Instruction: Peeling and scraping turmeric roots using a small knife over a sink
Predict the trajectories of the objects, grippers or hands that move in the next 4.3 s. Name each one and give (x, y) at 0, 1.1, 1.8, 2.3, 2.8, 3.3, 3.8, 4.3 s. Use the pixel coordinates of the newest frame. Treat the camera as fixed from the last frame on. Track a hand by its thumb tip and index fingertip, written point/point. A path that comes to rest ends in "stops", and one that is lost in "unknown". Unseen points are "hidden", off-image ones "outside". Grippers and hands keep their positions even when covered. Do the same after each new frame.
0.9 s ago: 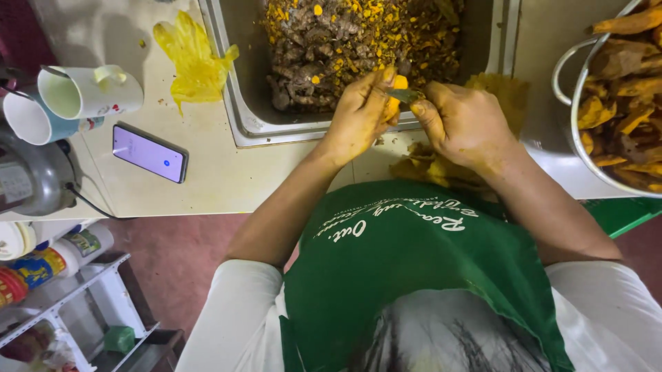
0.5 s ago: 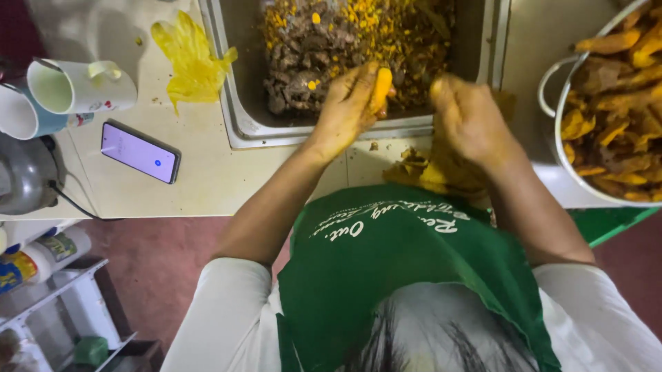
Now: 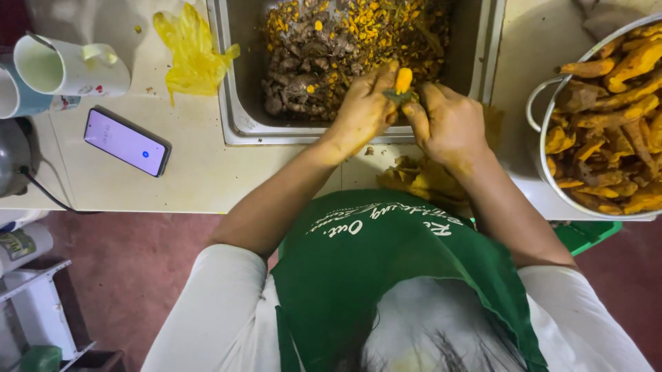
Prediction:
peeled orange turmeric root: (400, 87) (396, 108) (387, 100) (388, 100) (379, 104) (386, 110) (375, 106) (385, 118)
small knife: (403, 97) (426, 82) (441, 92) (386, 115) (416, 90) (408, 90) (384, 129) (416, 81)
left hand: (393, 68)/(406, 77) (393, 78)/(393, 124) (388, 69)/(397, 102) (385, 79)/(405, 78) (384, 84)/(392, 91) (388, 92)/(395, 91) (376, 88)/(388, 80) (392, 103)/(400, 106)
right hand: (408, 105)/(427, 107) (430, 92)/(436, 97) (446, 100)/(446, 122) (394, 126)/(415, 124) (423, 101)/(437, 113) (412, 98)/(427, 106) (391, 140)/(408, 128) (421, 96)/(439, 102)

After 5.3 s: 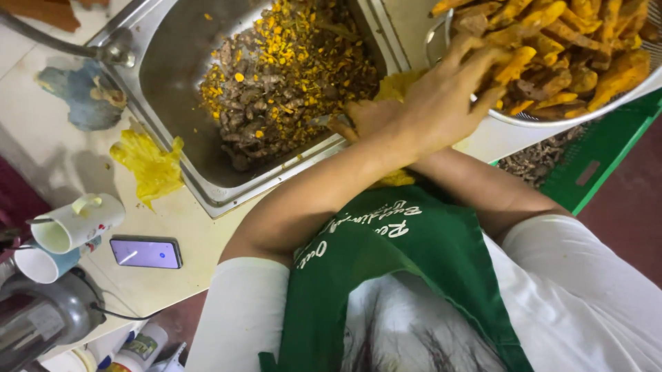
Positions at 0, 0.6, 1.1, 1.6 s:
left hand: (505, 84)/(503, 53) (303, 125)/(271, 87) (329, 131)/(329, 106) (272, 130)/(279, 100)
right hand: (329, 125)/(353, 122) (332, 117)/(357, 111) (340, 146)/(323, 76) (348, 138)/(330, 84)

